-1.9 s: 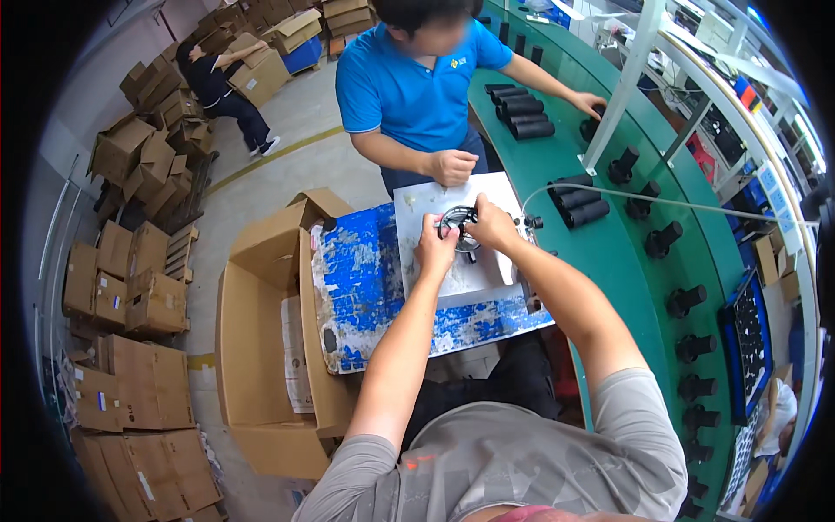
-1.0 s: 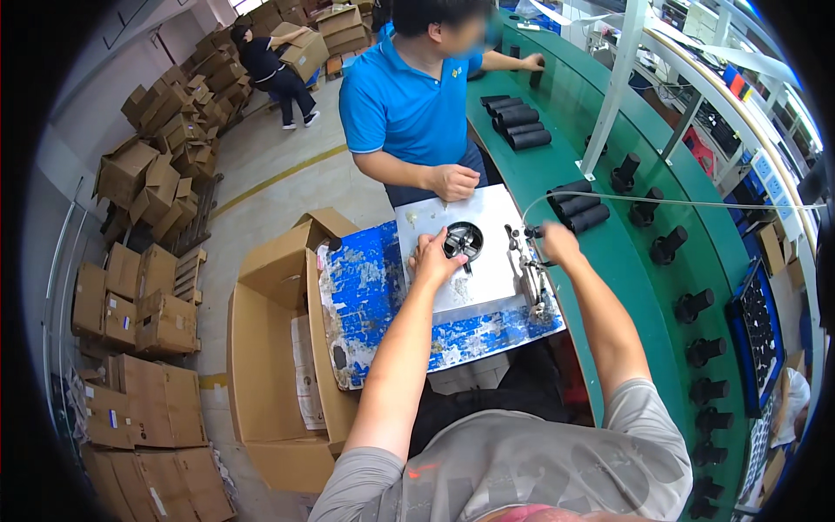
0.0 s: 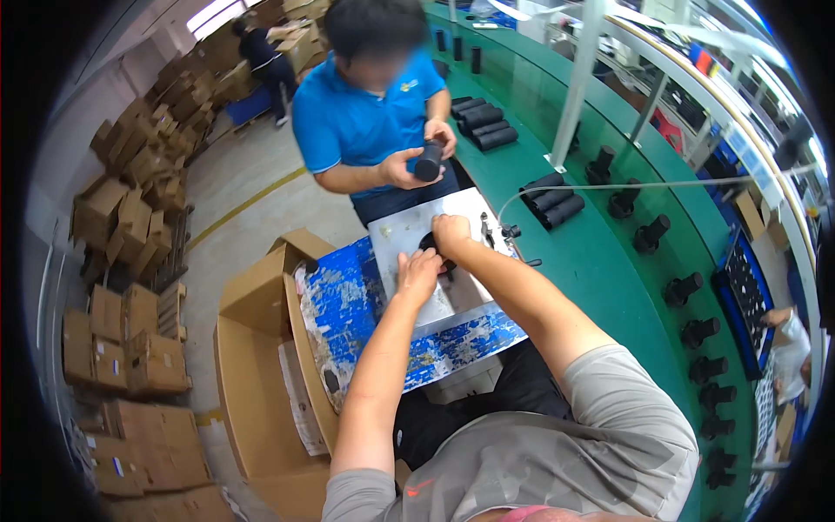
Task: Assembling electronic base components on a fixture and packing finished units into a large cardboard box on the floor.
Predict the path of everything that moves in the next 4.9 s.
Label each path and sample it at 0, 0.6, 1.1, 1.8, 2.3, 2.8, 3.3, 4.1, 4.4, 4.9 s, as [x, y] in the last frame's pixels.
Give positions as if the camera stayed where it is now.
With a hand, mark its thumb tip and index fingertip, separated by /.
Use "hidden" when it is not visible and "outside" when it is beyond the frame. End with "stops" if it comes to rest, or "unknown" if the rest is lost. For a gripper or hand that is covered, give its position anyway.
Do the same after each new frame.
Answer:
black plastic ring base: hidden [287, 339] [311, 325] [292, 376] [437, 385] [444, 373] [446, 341] [437, 312] [439, 256] [442, 253]
left hand: [441, 270]/[440, 269] [298, 366]/[295, 366] [306, 326]/[303, 328] [310, 399]/[305, 395] [445, 394]/[426, 366] [445, 377]/[434, 362] [446, 345]/[432, 320] [436, 317]/[415, 297] [439, 260]/[421, 240] [437, 257]/[423, 241]
right hand: [443, 243]/[442, 229] [369, 370]/[371, 364] [383, 372]/[383, 364] [348, 340]/[352, 356] [441, 378]/[444, 372] [452, 375]/[459, 369] [448, 350]/[450, 335] [451, 308]/[460, 288] [444, 252]/[453, 230] [453, 251]/[455, 230]

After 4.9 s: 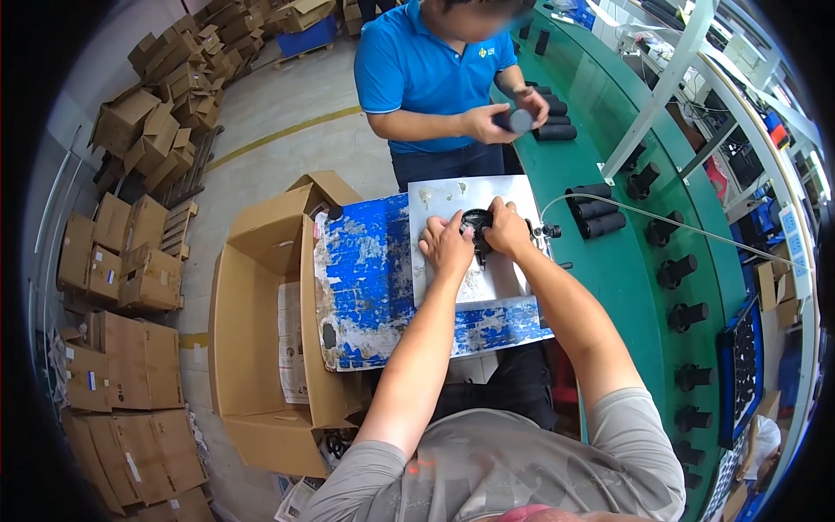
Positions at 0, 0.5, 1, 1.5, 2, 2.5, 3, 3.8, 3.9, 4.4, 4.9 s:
black plastic ring base: [306, 272] [306, 272] [306, 272] [306, 272] [306, 272] [315, 272] [273, 281] [436, 360] [437, 362] [447, 352] [458, 331]
left hand: [470, 233]/[459, 213] [474, 250]/[451, 213] [471, 251]/[468, 222] [475, 250]/[475, 247] [292, 308]/[294, 309] [321, 273]/[314, 276] [291, 290]/[281, 285] [434, 380]/[427, 340] [439, 361]/[424, 339] [445, 346]/[435, 333] [457, 335]/[433, 308]
right hand: [488, 231]/[495, 210] [548, 210]/[546, 200] [519, 216]/[519, 203] [485, 217]/[485, 204] [378, 345]/[376, 337] [385, 351]/[384, 342] [380, 352]/[382, 344] [448, 387]/[441, 363] [460, 392]/[451, 373] [453, 350]/[463, 343] [460, 336]/[474, 324]

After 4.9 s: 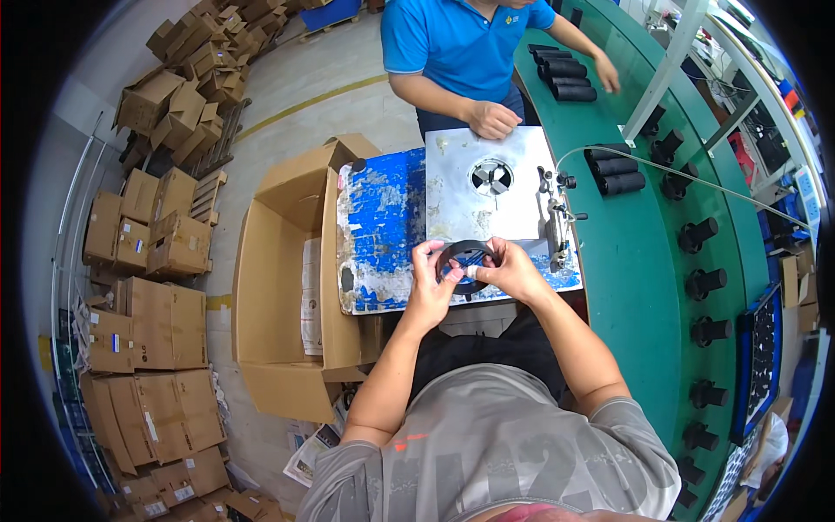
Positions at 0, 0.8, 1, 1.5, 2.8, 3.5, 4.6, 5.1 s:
black plastic ring base: [466, 266] [491, 178] stops
black plastic ring base: [334, 224] [334, 224] [334, 224] [334, 224] [334, 224] [334, 224] [298, 240] [414, 280]
left hand: [464, 270]/[442, 243] [484, 179]/[472, 162] [485, 179]/[474, 157] [491, 193]/[478, 157] [492, 192]/[491, 192] [323, 252]/[322, 252] [301, 256]/[297, 256] [408, 301]/[383, 268]
right hand: [468, 273]/[483, 263] [502, 177]/[510, 159] [501, 178]/[509, 157] [502, 179]/[512, 161] [503, 171]/[503, 156] [391, 279]/[396, 275] [392, 285]/[397, 280] [421, 282]/[429, 271]

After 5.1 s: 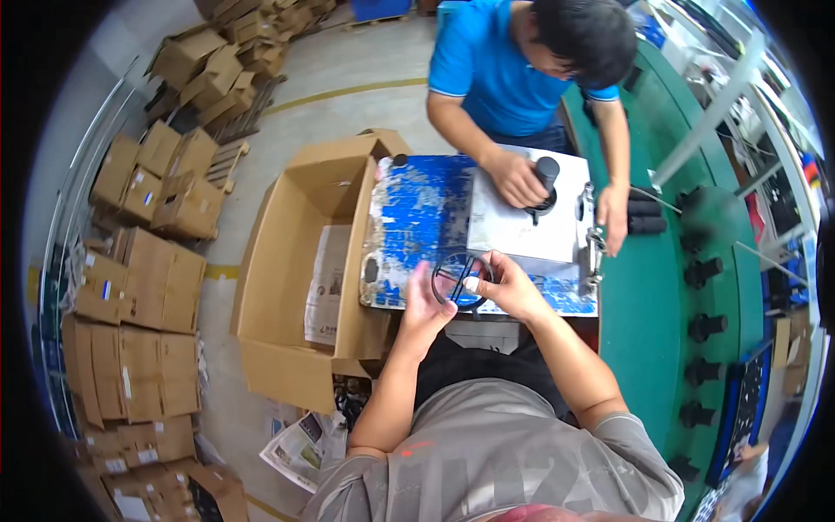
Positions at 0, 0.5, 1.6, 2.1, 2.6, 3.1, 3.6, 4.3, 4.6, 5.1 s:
black plastic ring base: [461, 281] [514, 294] [538, 197] [533, 200] [538, 197] stops
black plastic ring base: [360, 210] [360, 210] [360, 210] [360, 210] [360, 210] [360, 210] [360, 210] [384, 217] [346, 217] [433, 271]
left hand: [454, 300]/[429, 263] [508, 293]/[502, 271] [536, 200]/[533, 183] [532, 221]/[521, 181] [532, 214]/[539, 192] [530, 214]/[529, 215] [344, 239]/[346, 241] [376, 219]/[371, 222] [346, 225]/[343, 226] [411, 303]/[413, 299]
right hand: [466, 284]/[475, 275] [523, 298]/[533, 303] [546, 199]/[558, 186] [561, 191]/[565, 179] [608, 210]/[610, 198] [545, 191]/[548, 180] [435, 275]/[432, 266] [423, 284]/[425, 276] [417, 282]/[421, 275] [445, 277]/[449, 267]

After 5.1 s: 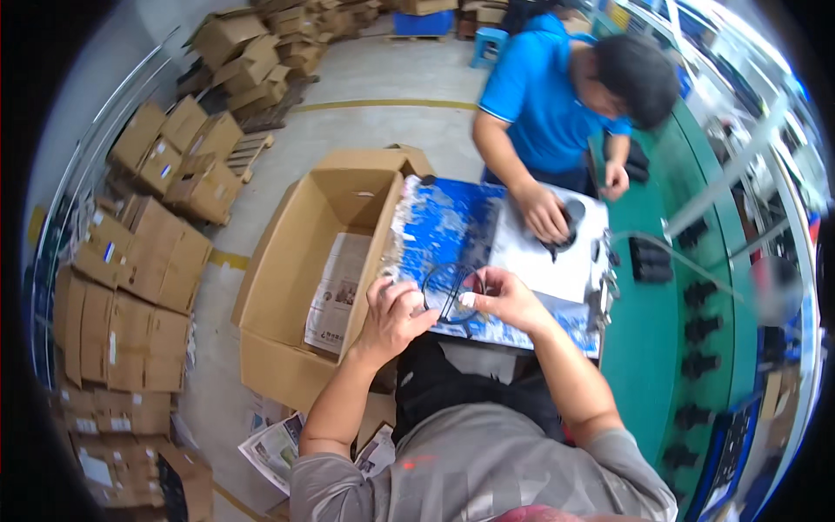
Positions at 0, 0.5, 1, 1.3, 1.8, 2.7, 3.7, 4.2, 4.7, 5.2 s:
black plastic ring base: [453, 292] [530, 338] [528, 329] [541, 289] [558, 235] stops
black plastic ring base: [388, 226] [388, 226] [388, 226] [388, 226] [388, 226] [388, 226] [388, 226] [388, 226] [402, 231] [366, 226]
left hand: [428, 320]/[432, 317] [529, 338]/[528, 322] [520, 333]/[516, 310] [531, 293]/[520, 268] [552, 233]/[551, 216] [550, 251]/[542, 214] [547, 252]/[554, 246] [360, 266]/[359, 263] [396, 232]/[393, 235] [365, 237]/[364, 237]
right hand: [465, 300]/[469, 290] [539, 337]/[541, 336] [524, 337]/[538, 334] [547, 297]/[565, 286] [565, 237]/[576, 231] [613, 304]/[607, 296] [561, 231]/[576, 222] [415, 298]/[417, 294] [421, 309]/[428, 303] [415, 307]/[424, 302]

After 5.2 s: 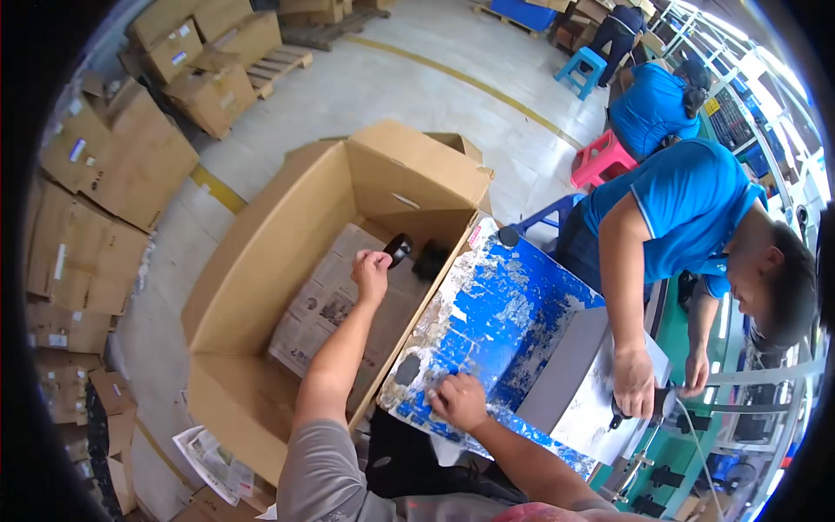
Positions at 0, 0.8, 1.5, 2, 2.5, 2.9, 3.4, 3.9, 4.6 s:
black plastic ring base: [397, 251] [548, 500] [585, 488] [617, 383] [611, 375] [615, 377] [615, 378] [615, 380] [632, 400]
black-handled fixture lever: hidden [636, 453] [636, 453] [636, 453] [636, 453] [636, 453] [624, 440] hidden hidden
left hand: [388, 259]/[387, 259] [544, 502]/[552, 481] [571, 485]/[580, 470] [612, 380]/[620, 361] [609, 374]/[615, 353] [609, 390]/[621, 352] [605, 396]/[616, 351] [603, 398]/[604, 395] [464, 358]/[464, 355]
right hand: [431, 396]/[444, 396] [548, 499]/[554, 492] [581, 488]/[592, 482] [625, 388]/[643, 378] [619, 380]/[632, 365] [621, 380]/[635, 367] [611, 435]/[612, 425] [620, 369]/[628, 360] [573, 423]/[577, 418]

